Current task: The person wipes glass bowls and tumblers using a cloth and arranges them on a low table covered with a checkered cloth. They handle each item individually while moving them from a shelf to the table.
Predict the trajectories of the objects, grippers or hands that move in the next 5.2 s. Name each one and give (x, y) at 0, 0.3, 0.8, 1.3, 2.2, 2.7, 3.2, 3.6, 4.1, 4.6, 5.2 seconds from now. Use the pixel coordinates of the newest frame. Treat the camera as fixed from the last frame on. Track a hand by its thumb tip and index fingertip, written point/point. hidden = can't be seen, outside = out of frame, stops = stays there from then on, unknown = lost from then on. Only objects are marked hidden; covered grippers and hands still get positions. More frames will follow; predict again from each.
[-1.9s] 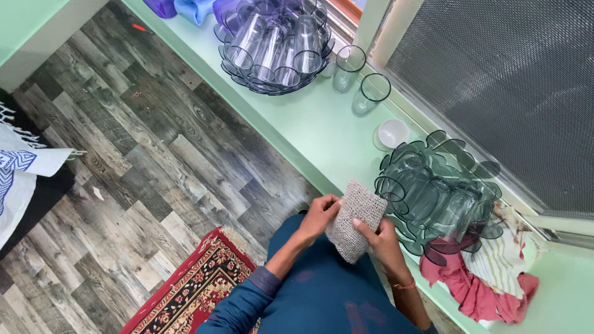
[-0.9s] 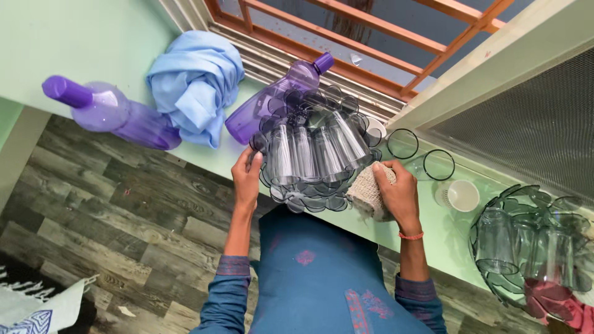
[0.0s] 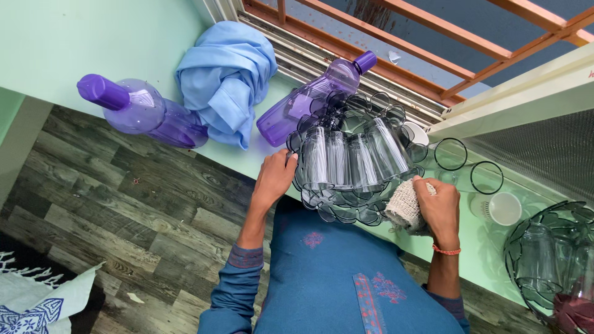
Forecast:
beige knitted cloth: (406, 204) (406, 207) (405, 202) (409, 207) (420, 215) (420, 217) (442, 230) (439, 249) (442, 267) (454, 302) (425, 268)
smoky floral glass bowl: (351, 169) (353, 169) (351, 170) (352, 170) (355, 175) (353, 179) (346, 181) (346, 181) (346, 181) (325, 175) (195, 209)
smoky floral glass bowl: (351, 158) (353, 158) (352, 160) (353, 162) (356, 171) (353, 179) (361, 190) (368, 205) (380, 212) (410, 221) (377, 197)
clear glass tumbler: (315, 158) (315, 158) (317, 162) (319, 171) (317, 184) (316, 195) (322, 204) (329, 215) (334, 215) (363, 218) (337, 193)
clear glass tumbler: (338, 161) (338, 161) (338, 163) (340, 171) (340, 179) (338, 187) (346, 193) (353, 206) (358, 211) (386, 221) (359, 199)
clear glass tumbler: (364, 162) (364, 162) (359, 163) (362, 166) (364, 174) (364, 180) (376, 186) (381, 203) (385, 215) (413, 233) (380, 209)
clear glass tumbler: (387, 148) (386, 149) (384, 148) (384, 149) (385, 152) (384, 155) (400, 158) (412, 187) (420, 205) (450, 234) (412, 207)
left hand: (296, 154)/(290, 159) (296, 156)/(284, 168) (296, 161)/(285, 173) (297, 176)/(294, 181) (291, 192)/(294, 187) (288, 207)/(292, 200) (288, 218)/(293, 209) (293, 224)/(298, 213) (273, 192)/(274, 176) (290, 214)/(294, 180) (186, 270)/(188, 235)
right hand: (417, 178)/(420, 183) (412, 180)/(415, 186) (416, 179)/(417, 182) (417, 186)/(414, 179) (427, 194)/(420, 183) (427, 197)/(419, 186) (449, 199)/(437, 193) (425, 214)/(428, 191) (426, 233)/(420, 211) (450, 267)/(449, 243) (417, 240)/(413, 220)

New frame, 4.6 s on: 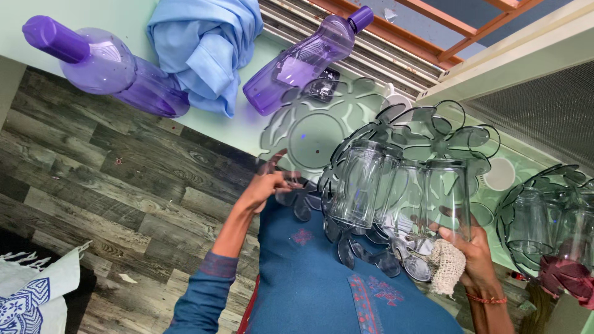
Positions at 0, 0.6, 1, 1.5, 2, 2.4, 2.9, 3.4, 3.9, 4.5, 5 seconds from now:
beige knitted cloth: (446, 266) (419, 235) (386, 207) (367, 187) (411, 220) (455, 222) outside outside outside outside outside
smoky floral glass bowl: (317, 144) (179, 180) (187, 184) (195, 173) (282, 156) (292, 125) (386, 239) outside outside outside outside
smoky floral glass bowl: (406, 188) (371, 166) (334, 149) (327, 120) (332, 114) (332, 114) (332, 114) (332, 114) hidden hidden hidden
clear glass tumbler: (357, 186) (330, 162) (291, 148) (289, 112) (292, 120) (292, 120) (292, 120) hidden hidden hidden hidden
clear glass tumbler: (381, 188) (352, 168) (314, 152) (312, 118) (314, 126) (314, 126) (314, 126) hidden hidden hidden hidden
clear glass tumbler: (408, 199) (374, 178) (340, 160) (335, 133) (339, 136) (339, 136) (339, 136) hidden hidden hidden hidden
clear glass tumbler: (445, 199) (407, 174) (368, 147) (361, 121) (365, 124) (365, 124) (365, 124) hidden hidden hidden hidden
left hand: (282, 185)/(286, 150) (174, 244)/(175, 208) (193, 246)/(193, 209) (200, 236)/(200, 198) (245, 219)/(253, 167) (244, 183)/(248, 130) (318, 260)/(340, 208) outside outside outside outside
right hand: (444, 232)/(443, 209) (412, 207)/(407, 189) (381, 178)/(377, 164) (372, 150)/(368, 147) (451, 180)/(417, 165) (540, 224)/(500, 198) outside outside outside outside outside

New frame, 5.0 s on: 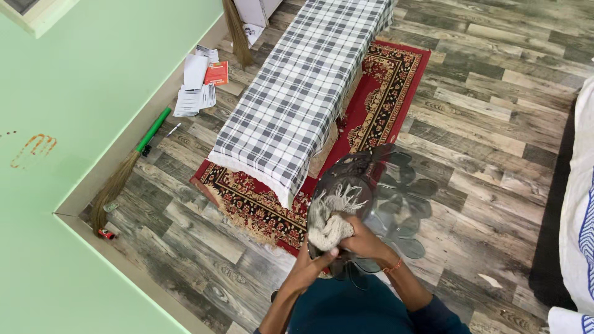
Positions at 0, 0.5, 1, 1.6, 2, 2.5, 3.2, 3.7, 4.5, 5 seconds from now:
beige knitted cloth: (330, 223) (428, 202) (365, 193) (404, 215) (330, 164) (347, 247) (335, 235) (345, 224) (411, 172) (355, 197)
smoky floral glass bowl: (367, 209) (342, 203) (376, 216) (294, 213) (326, 214) (311, 228) (340, 211) (346, 217) (360, 223) (324, 198)
left hand: (336, 251)/(323, 225) (319, 239)/(308, 220) (345, 265)/(327, 222) (293, 257)/(290, 248) (321, 271)/(310, 251) (309, 264)/(304, 255) (321, 247)/(317, 240) (305, 235)/(320, 235) (299, 230)/(297, 252) (305, 205)/(298, 229)
right hand: (333, 239)/(330, 215) (431, 213)/(426, 198) (363, 214)/(356, 196) (415, 210)/(403, 202) (337, 187)/(325, 181) (367, 250)/(365, 244) (333, 260)/(335, 245) (353, 245)/(347, 225) (414, 184)/(404, 181) (356, 225)/(362, 212)

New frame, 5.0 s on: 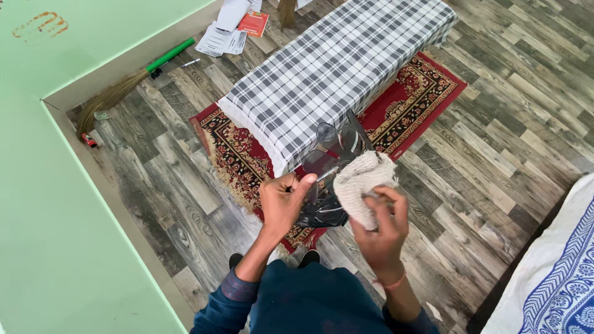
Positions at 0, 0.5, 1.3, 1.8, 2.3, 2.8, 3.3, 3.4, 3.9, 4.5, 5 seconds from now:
beige knitted cloth: (364, 186) (394, 147) (371, 161) (388, 141) (349, 125) (385, 70) (370, 88) (364, 87) (337, 71) (334, 68) (343, 49)
smoky floral glass bowl: (332, 176) (342, 195) (331, 136) (339, 166) (346, 146) (343, 90) (313, 64) (311, 64) (299, 63) stops
left hand: (311, 176)/(295, 197) (321, 185)/(295, 202) (275, 159)/(300, 161) (293, 160)/(299, 192) (279, 130)/(282, 146) (303, 98)/(314, 121) (306, 113)/(309, 117) (306, 111)/(306, 113) (295, 104)/(291, 108) (302, 112)/(297, 114) (308, 110)/(295, 128)
right hand: (354, 213)/(365, 203) (391, 145)/(387, 135) (346, 176)/(362, 150) (385, 143)/(384, 133) (372, 116)/(353, 113) (397, 62)/(387, 71) (372, 75)/(372, 82) (359, 71)/(360, 81) (329, 71)/(330, 75) (328, 66)/(329, 69) (336, 44)/(335, 47)

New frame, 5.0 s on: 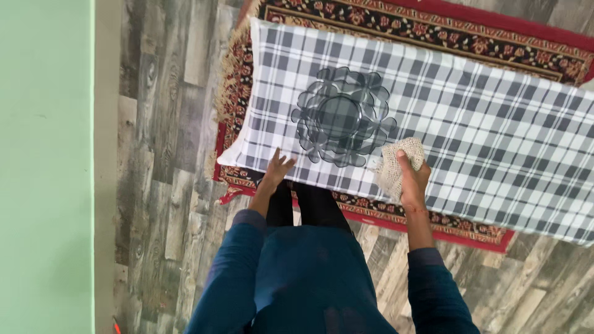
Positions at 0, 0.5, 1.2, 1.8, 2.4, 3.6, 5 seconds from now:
beige knitted cloth: (399, 165) (296, 170) (63, 196) outside outside outside outside
left hand: (298, 158)/(277, 147) (197, 208)/(199, 214) (99, 280)/(103, 270) outside outside outside outside
right hand: (401, 153)/(403, 149) (295, 148)/(297, 139) (38, 188)/(45, 186) outside outside outside outside

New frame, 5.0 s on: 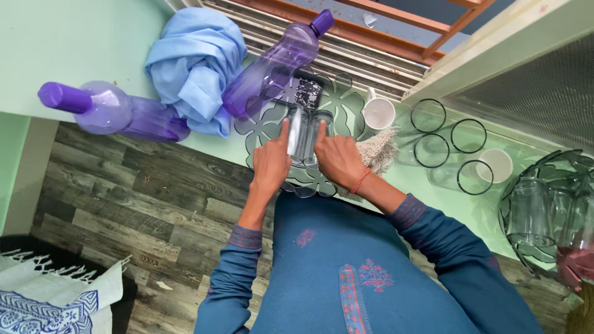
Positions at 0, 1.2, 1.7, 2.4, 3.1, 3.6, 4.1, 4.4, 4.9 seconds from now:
beige knitted cloth: (377, 151) (415, 240) (489, 239) (372, 183) (313, 174) outside outside (318, 329) outside
smoky floral glass bowl: (302, 133) (302, 133) (302, 133) (303, 130) (339, 221) (338, 288) outside outside outside
clear glass tumbler: (296, 135) (401, 176) (403, 191) stops
clear glass tumbler: (318, 135) (438, 205) stops
left hand: (282, 155)/(283, 118) (393, 176)/(390, 158) (293, 151)/(283, 136) (279, 180)/(264, 151) (265, 253)/(273, 192) (269, 301)/(284, 248) outside/(262, 283) outside/(262, 305) (242, 327)/(264, 284)
right hand: (327, 152)/(325, 120) (441, 211)/(440, 201) (541, 217)/(520, 203) (396, 175)/(390, 159) (302, 190)/(310, 185) outside outside outside/(297, 322) outside

